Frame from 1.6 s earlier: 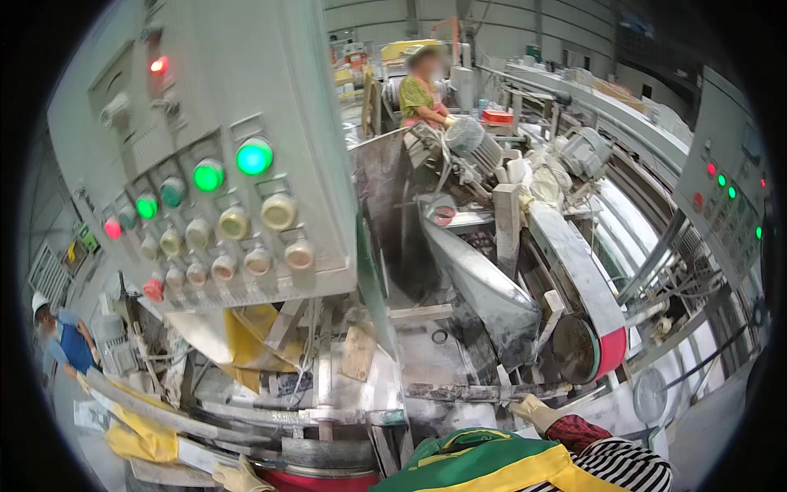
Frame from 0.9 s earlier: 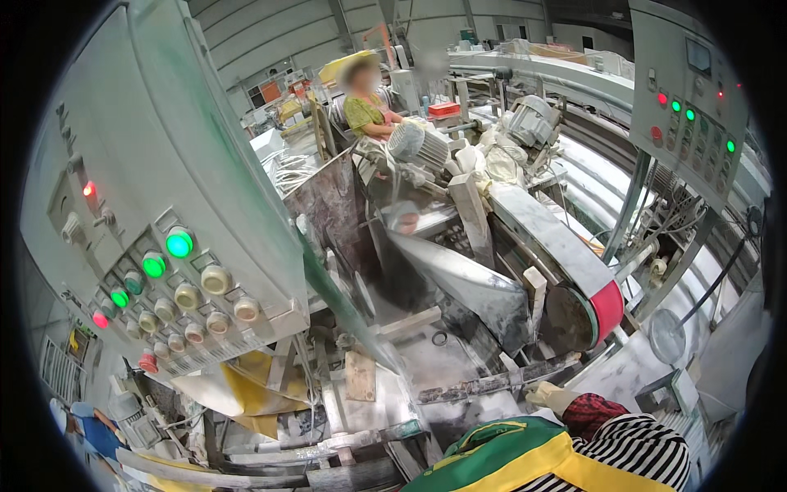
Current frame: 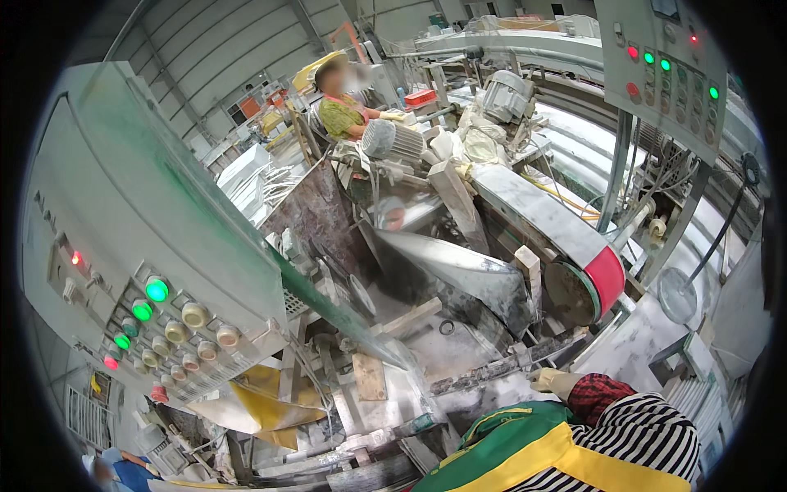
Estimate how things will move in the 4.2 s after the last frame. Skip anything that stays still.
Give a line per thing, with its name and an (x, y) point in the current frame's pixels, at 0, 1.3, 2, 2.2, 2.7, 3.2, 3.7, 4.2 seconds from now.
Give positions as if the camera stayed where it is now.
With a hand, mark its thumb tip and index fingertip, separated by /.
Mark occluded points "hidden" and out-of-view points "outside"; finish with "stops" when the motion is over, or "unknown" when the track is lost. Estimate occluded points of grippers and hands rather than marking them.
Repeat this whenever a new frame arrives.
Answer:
small white stone tile: hidden hidden (460, 347) (506, 333) (576, 323) (693, 347) (686, 347) (685, 345)
left hand: outside outside (477, 377)/(455, 347) (505, 353)/(489, 328) (569, 350)/(567, 331) (494, 364)/(489, 352) (469, 371)/(462, 363) (471, 380)/(462, 368)
right hand: (530, 387)/(527, 378) (520, 399)/(514, 390) (451, 365)/(449, 344) (501, 328)/(503, 314) (565, 315)/(574, 314) (672, 353)/(682, 320) (685, 363)/(695, 326) (684, 364)/(696, 322)

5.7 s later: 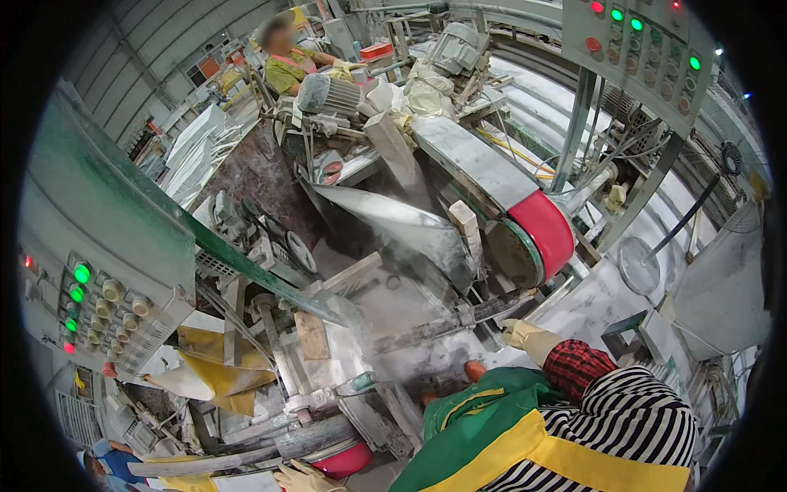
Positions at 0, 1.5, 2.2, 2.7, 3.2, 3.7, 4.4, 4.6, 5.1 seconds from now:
small white stone tile: hidden hidden hidden hidden (314, 449) (473, 257) (516, 195) (515, 195) (524, 196)
left hand: (296, 462)/(281, 467) (304, 460)/(284, 466) (298, 463)/(281, 474) (280, 462)/(266, 475) (328, 445)/(302, 444) (434, 348)/(419, 309) (365, 420)/(345, 407) (367, 425)/(347, 414) (340, 445)/(316, 434)
right hand: (504, 338)/(499, 326) (509, 351)/(504, 342) (506, 357)/(502, 347) (503, 348)/(499, 340) (452, 350)/(447, 343) (466, 271)/(475, 245) (508, 206)/(527, 199) (504, 201)/(519, 197) (522, 202)/(524, 197)

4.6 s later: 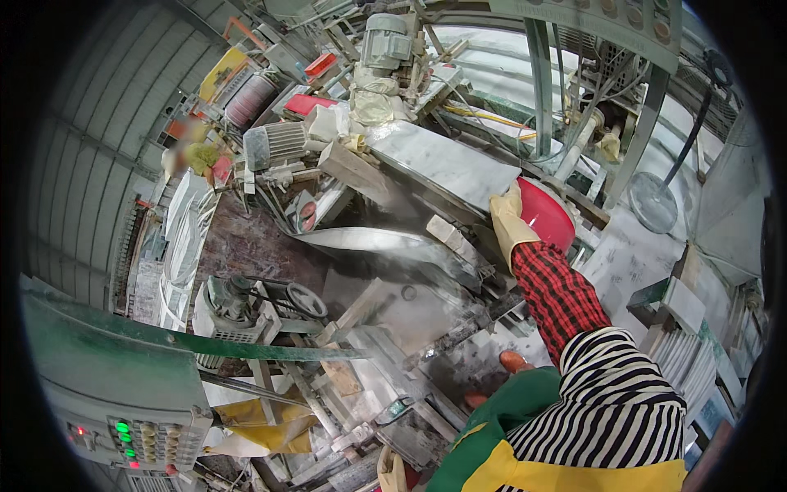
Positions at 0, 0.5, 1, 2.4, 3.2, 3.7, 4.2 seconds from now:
small white stone tile: hidden hidden hidden (372, 434) (518, 192) (510, 202) (502, 209)
left hand: (402, 452)/(384, 443) (382, 473)/(360, 466) outside (396, 438)/(361, 431) (402, 426)/(384, 417) (389, 439)/(372, 431) (353, 485)/(333, 482)
right hand: (490, 193)/(506, 182) (509, 189)/(510, 182) (556, 285)/(556, 273) (422, 385)/(417, 369) (505, 202)/(530, 184) (514, 198)/(519, 188) (548, 291)/(544, 285)

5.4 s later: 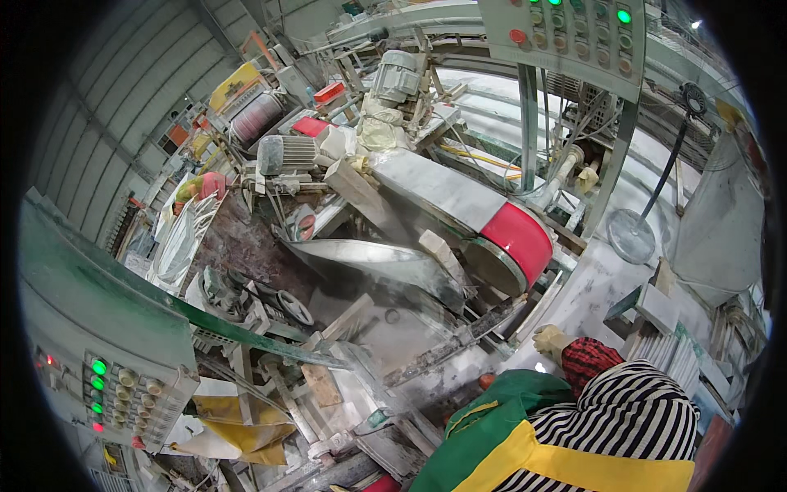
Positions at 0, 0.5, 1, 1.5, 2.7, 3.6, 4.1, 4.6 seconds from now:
small white stone tile: hidden hidden hidden hidden (367, 398) (484, 221) (491, 219) (478, 215)
left hand: (332, 489)/outside (335, 488)/outside (336, 487)/outside outside (384, 418)/(351, 410) (395, 407)/(375, 393) (343, 440)/(334, 432) outside
right hand: (528, 346)/(530, 347) (492, 351)/(490, 345) (510, 352)/(507, 347) (501, 345)/(499, 336) (399, 386)/(391, 377) (478, 231)/(499, 220) (491, 235)/(493, 224) (515, 322)/(515, 315)

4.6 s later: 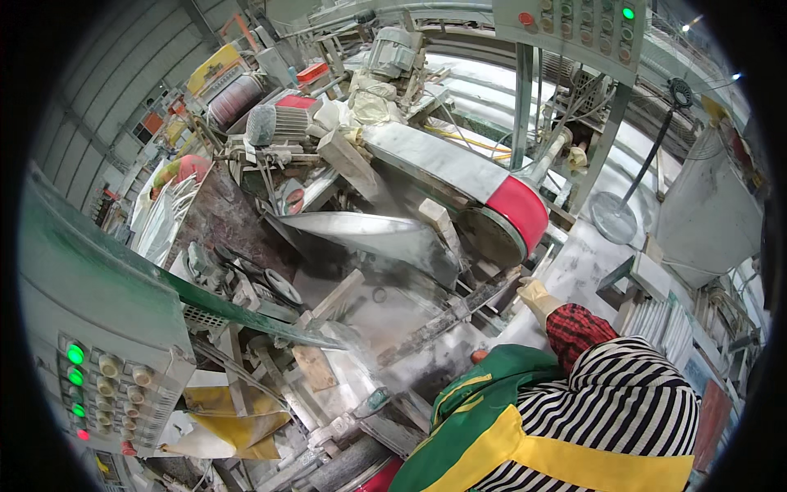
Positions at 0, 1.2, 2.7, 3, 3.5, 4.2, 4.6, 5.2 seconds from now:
small white stone tile: hidden hidden (396, 308) (489, 197) (508, 180) (497, 178) stops
left hand: outside outside (408, 349)/(389, 325) (457, 308)/(441, 278) (383, 377)/(365, 369) (312, 482)/(296, 483) (321, 490)/outside outside
right hand: (521, 290)/(520, 284) (506, 300)/(502, 288) (401, 332)/(391, 314) (478, 229)/(489, 201) (499, 198)/(521, 188) (474, 247)/(473, 235) (516, 293)/(515, 291) (490, 308)/(488, 302)

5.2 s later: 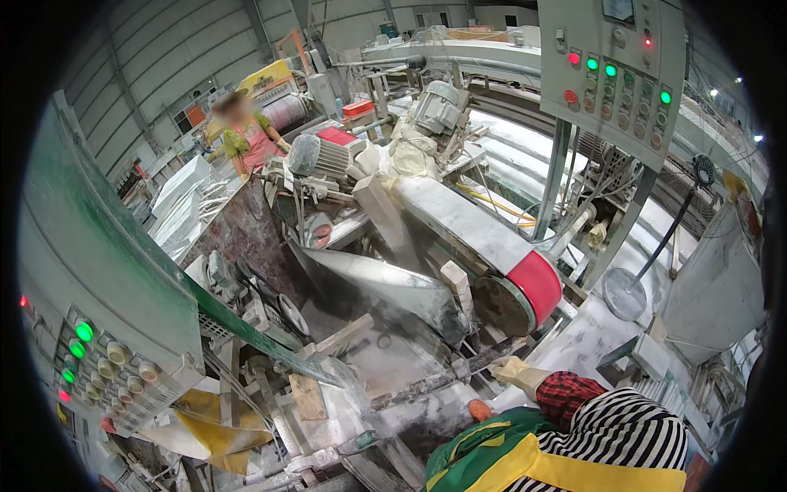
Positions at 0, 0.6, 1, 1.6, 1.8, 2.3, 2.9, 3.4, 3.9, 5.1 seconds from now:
small white stone tile: hidden hidden hidden hidden hidden hidden hidden (446, 341) (514, 265) (514, 255)
left hand: outside outside outside outside outside outside outside (470, 383)/(459, 353) (417, 423)/(401, 411) outside
right hand: (489, 373)/(488, 367) (509, 376)/(509, 368) (501, 381)/(501, 372) (502, 377)/(501, 370) (501, 376)/(499, 367) (491, 369)/(488, 367) (449, 399)/(443, 393) (462, 359)/(457, 332) (511, 271)/(530, 260) (540, 373)/(536, 364)

